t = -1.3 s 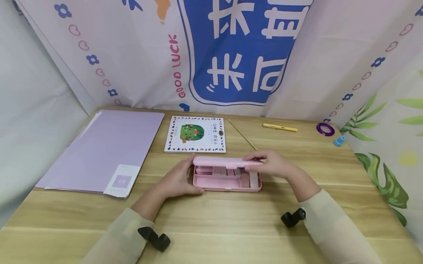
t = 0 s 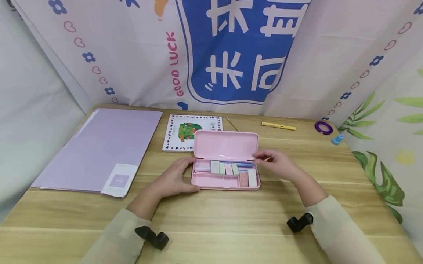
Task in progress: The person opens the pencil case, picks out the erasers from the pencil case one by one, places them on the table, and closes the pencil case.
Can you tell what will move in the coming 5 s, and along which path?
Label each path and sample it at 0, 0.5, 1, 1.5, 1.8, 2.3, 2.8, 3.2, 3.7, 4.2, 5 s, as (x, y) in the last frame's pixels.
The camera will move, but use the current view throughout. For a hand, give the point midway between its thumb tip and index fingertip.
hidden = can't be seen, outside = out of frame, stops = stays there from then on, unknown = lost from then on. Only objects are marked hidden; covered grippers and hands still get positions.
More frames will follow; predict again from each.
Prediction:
white eraser: (252, 178) (252, 178) (264, 170) (320, 162) (336, 166) stops
salmon pink eraser: (243, 179) (243, 179) (243, 179) (243, 179) (243, 179) (243, 179) (243, 179) (244, 180) (247, 179) (263, 168) (327, 166)
right hand: (249, 159) (245, 173) (263, 167) (315, 166) (332, 170) (336, 166) (273, 163) (237, 173) (241, 175) (261, 168) (324, 167)

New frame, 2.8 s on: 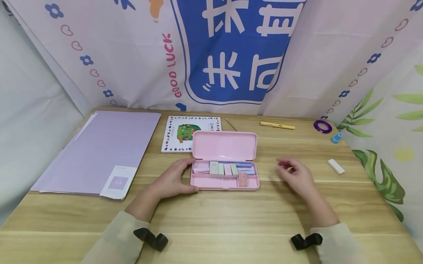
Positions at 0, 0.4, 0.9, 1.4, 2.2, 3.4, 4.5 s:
salmon pink eraser: (243, 180) (243, 180) (246, 180) (262, 168) (327, 165) stops
right hand: (271, 163) (236, 173) (240, 176) (260, 168) (324, 166) (251, 166) (233, 171)

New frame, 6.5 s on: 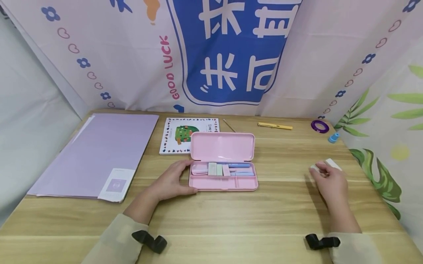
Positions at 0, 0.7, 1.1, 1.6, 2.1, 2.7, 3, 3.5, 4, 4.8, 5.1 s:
light pink eraser: (226, 171) (226, 171) (226, 170) (229, 170) (248, 167) (307, 170) (309, 173) stops
right hand: (304, 166) (234, 171) (220, 175) (225, 172) (244, 168) (302, 172) (305, 175) (288, 169) (226, 173) (218, 172) (225, 169)

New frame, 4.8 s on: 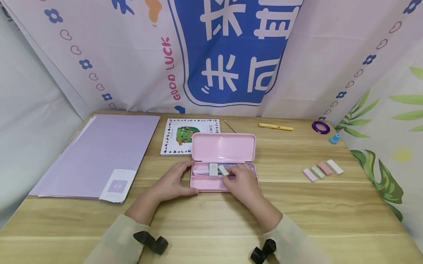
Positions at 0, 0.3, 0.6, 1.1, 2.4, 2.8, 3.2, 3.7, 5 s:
pale green eraser: (223, 170) (228, 167) (253, 165) (299, 173) stops
wide grey-white eraser: (213, 169) (213, 169) (213, 169) (213, 169) (213, 169) (213, 169) (215, 169) (220, 167) (288, 176)
right hand: (219, 173) (226, 170) (251, 168) (295, 174) (235, 169) (210, 172) (209, 171) (216, 169) (284, 178)

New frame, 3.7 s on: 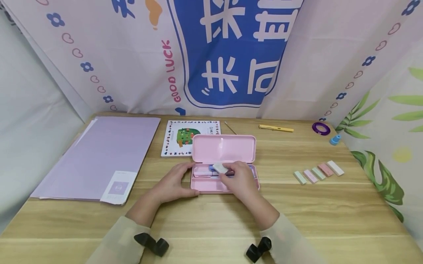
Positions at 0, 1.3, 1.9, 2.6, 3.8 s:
pink pencil case: (225, 166) hidden (225, 165) (225, 166) (225, 178)
wide grey-white eraser: (220, 169) (288, 178) hidden hidden (290, 178)
right hand: (216, 170) (284, 179) (272, 164) (246, 139) (246, 174)

